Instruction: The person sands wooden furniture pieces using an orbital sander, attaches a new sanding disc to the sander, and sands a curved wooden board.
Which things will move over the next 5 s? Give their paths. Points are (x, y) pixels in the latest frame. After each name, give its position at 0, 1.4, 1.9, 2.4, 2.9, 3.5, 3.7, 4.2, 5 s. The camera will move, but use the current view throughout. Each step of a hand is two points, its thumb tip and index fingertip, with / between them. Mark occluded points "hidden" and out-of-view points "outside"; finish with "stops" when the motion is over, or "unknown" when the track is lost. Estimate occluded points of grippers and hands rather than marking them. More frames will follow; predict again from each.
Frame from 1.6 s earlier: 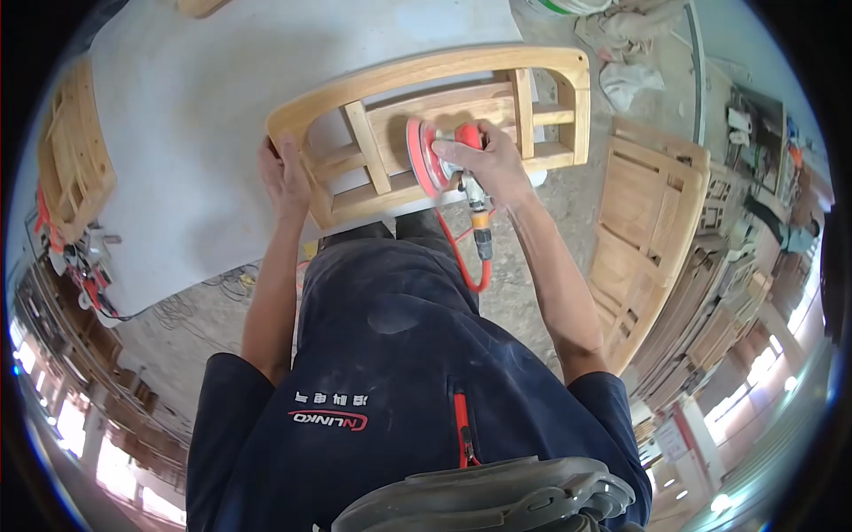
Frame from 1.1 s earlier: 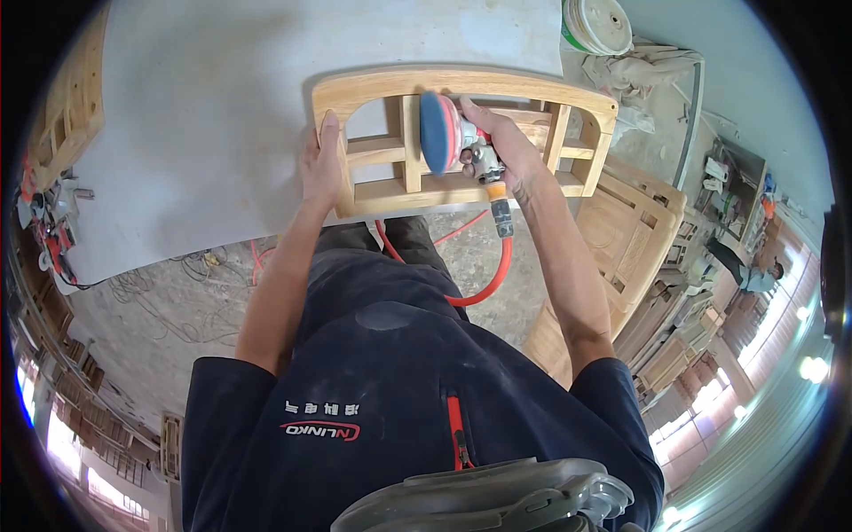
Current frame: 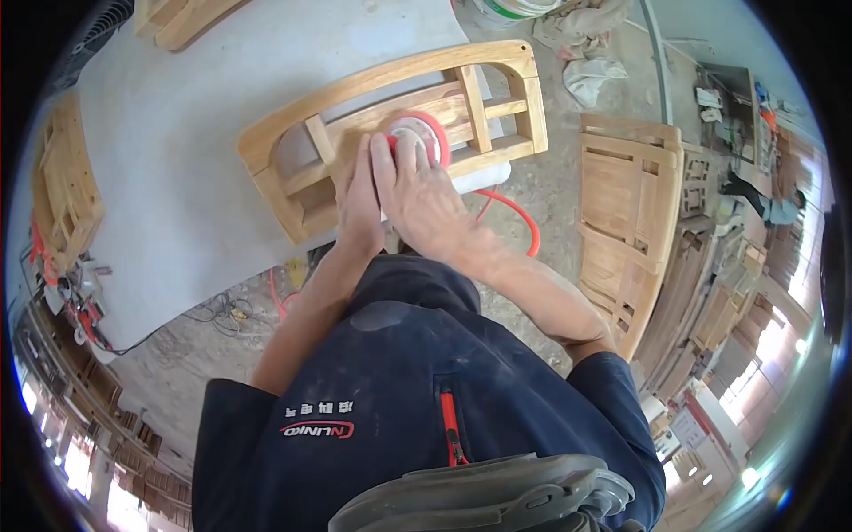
red pneumatic orbital sander: (414, 146) (447, 145) (461, 138) (497, 131) (489, 80) (488, 124) (504, 148) (491, 127) (505, 143)
left hand: (380, 152)/(384, 148) (427, 119)/(444, 125) (443, 122)/(445, 128) (505, 143)/(490, 135) (506, 117)/(497, 82) (496, 171)/(491, 126) (458, 186)/(455, 154) (442, 184)/(431, 163) (431, 174)/(434, 156)
right hand: (392, 184)/(388, 135) (524, 85)/(519, 100) (533, 175)/(553, 133) (486, 147)/(503, 122) (480, 87)/(509, 84) (480, 133)/(509, 128) (487, 156)/(522, 135) (480, 142)/(500, 107) (489, 146)/(524, 129)

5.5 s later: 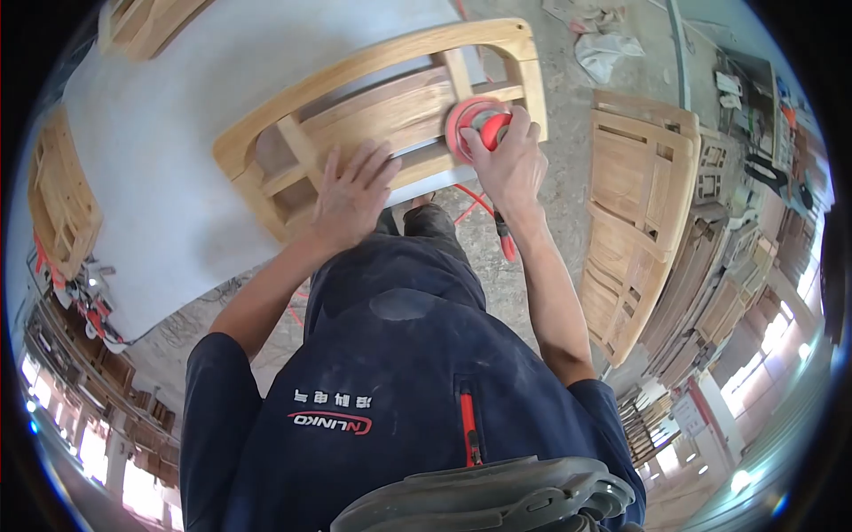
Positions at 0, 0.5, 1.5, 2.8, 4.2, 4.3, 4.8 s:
curved wooden frame panel: (379, 120) (368, 129) (376, 128) (367, 129) (387, 140) (387, 136) (396, 144)
red pneumatic orbital sander: (483, 130) (381, 111) (343, 135) (387, 325) (417, 276) (434, 265) (407, 269)
left hand: (385, 191)/(394, 158) (315, 238)/(307, 212) (245, 212)/(255, 184) (306, 276)/(314, 254) (420, 245)/(401, 231) (421, 241)/(401, 228) (446, 243)/(412, 227)
right hand: (464, 135)/(508, 115) (364, 124)/(399, 90) (329, 143)/(365, 114) (378, 325)/(399, 320) (424, 277)/(425, 277) (444, 267)/(440, 267) (414, 270)/(415, 266)

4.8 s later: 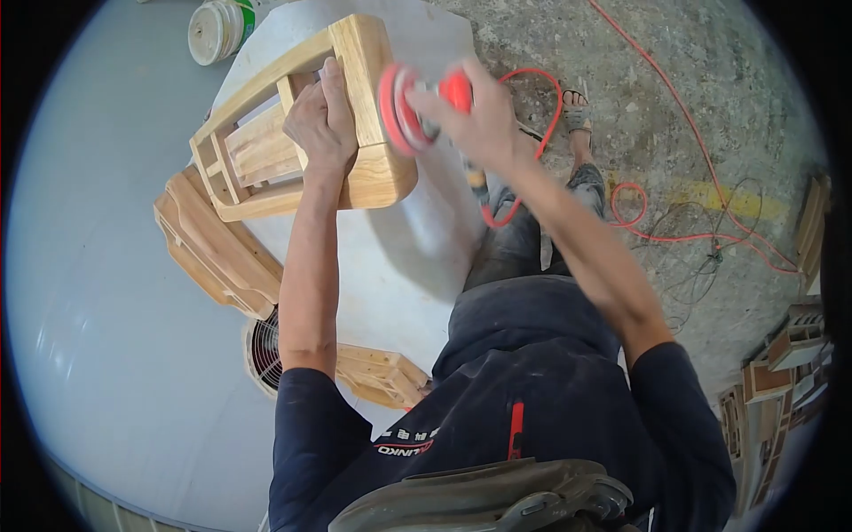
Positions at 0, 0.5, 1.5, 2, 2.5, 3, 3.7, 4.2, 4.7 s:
curved wooden frame panel: (273, 137) (275, 140) (269, 136) (254, 145) (249, 154) (272, 148) (257, 196) (294, 189) (290, 177)
red pneumatic orbital sander: (426, 104) (432, 106) (446, 121) (353, 67) (366, 167) (515, 179) (392, 24) (314, 79) (187, 108)
left hand: (330, 65)/(341, 107) (331, 61)/(345, 100) (321, 52)/(341, 91) (276, 73)/(318, 76) (279, 197)/(234, 196) (309, 217)/(278, 205) (227, 249)/(253, 249) (265, 229)/(266, 225) (253, 212)/(250, 206)
right hand: (413, 98)/(444, 82) (420, 85)/(447, 89) (435, 83)/(429, 103) (346, 76)/(372, 17) (364, 196)/(370, 142) (495, 203)/(539, 102) (389, 47)/outside (314, 105)/(304, 41) (196, 116)/(173, 97)

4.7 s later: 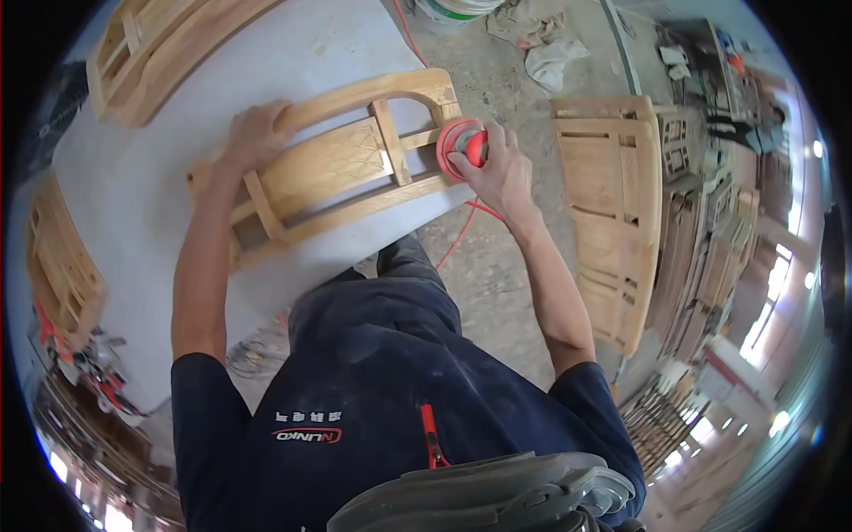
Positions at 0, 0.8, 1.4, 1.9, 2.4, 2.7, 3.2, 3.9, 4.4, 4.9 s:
red pneumatic orbital sander: (466, 149) (459, 99) (468, 141) (474, 176) (487, 188) (490, 153) (465, 123) (479, 146) (456, 76) (420, 84)
left hand: (295, 135)/(294, 116) (495, 144)/(466, 95) (490, 195)/(478, 135) (494, 224)/(482, 170) (426, 197)/(414, 175) (426, 193)/(403, 178) (423, 172)/(393, 170) (419, 169)/(393, 166) (390, 137)/(371, 118) (344, 108)/(308, 99)
right hand: (454, 162)/(484, 132) (451, 113)/(477, 101) (459, 160)/(478, 137) (471, 188)/(484, 167) (480, 201)/(497, 168) (484, 168)/(499, 135) (460, 126)/(480, 103) (473, 155)/(495, 125) (441, 83)/(470, 58) (405, 74)/(437, 73)

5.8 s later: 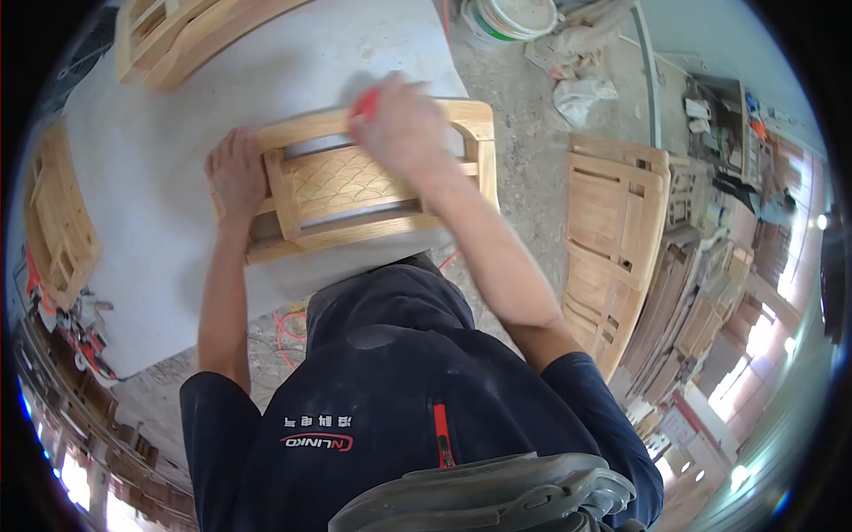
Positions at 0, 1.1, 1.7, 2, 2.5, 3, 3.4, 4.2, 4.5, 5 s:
red pneumatic orbital sander: (375, 112) (363, 142) (295, 266) (245, 195) (213, 185) (188, 231) (191, 221) (198, 250) (199, 236) (183, 204)
left hand: (260, 151)/(250, 141) (252, 228)/(233, 221) (254, 279)/(240, 271) (245, 274)/(232, 261) (229, 239)/(199, 197) (197, 275)/(172, 234) (200, 270)/(177, 223) (214, 299)/(187, 253) (212, 288)/(189, 242) (183, 242)/(173, 198)
right hand: (366, 119)/(400, 98) (345, 143)/(393, 125) (280, 278)/(314, 244) (236, 206)/(244, 165) (232, 179)/(226, 154) (199, 229)/(210, 211) (202, 225)/(218, 203) (209, 256)/(214, 231) (210, 242)/(219, 215) (195, 201)/(208, 188)

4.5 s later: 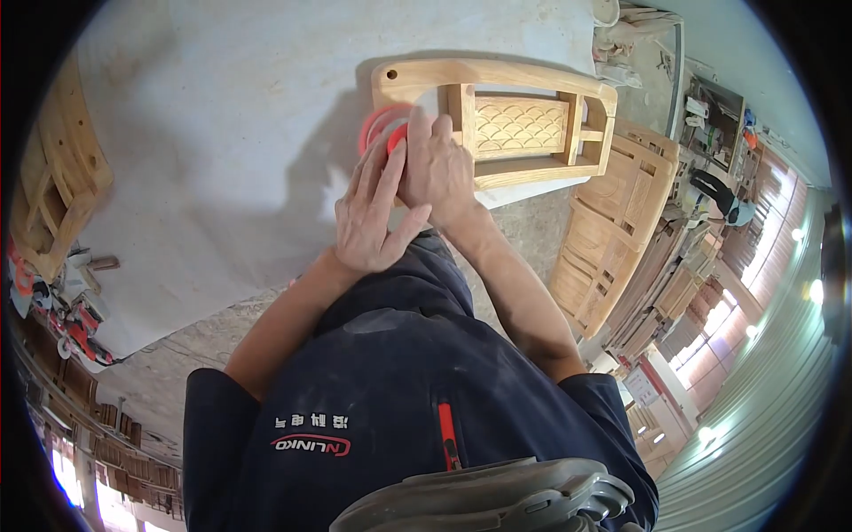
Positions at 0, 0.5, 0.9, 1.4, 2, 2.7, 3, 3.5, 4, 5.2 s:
red pneumatic orbital sander: (393, 138) (379, 89) (406, 189) (408, 204) (411, 204) (440, 260) (435, 218) (441, 249) (496, 211) (538, 211)
left hand: (425, 208)/(401, 141) (404, 139)/(385, 74) (429, 256)/(414, 191) (427, 260)/(411, 203) (433, 253)/(408, 204) (456, 304)/(440, 262) (450, 262)/(430, 220) (457, 292)/(441, 251) (508, 250)/(507, 208) (524, 260)/(514, 252)
right hand: (391, 150)/(419, 119) (382, 92)/(409, 82) (396, 204)/(426, 185) (397, 213)/(420, 192) (406, 208)/(423, 185) (429, 273)/(450, 242) (432, 222)/(446, 203) (439, 246)/(451, 225) (492, 207)/(513, 196) (537, 209)/(558, 206)

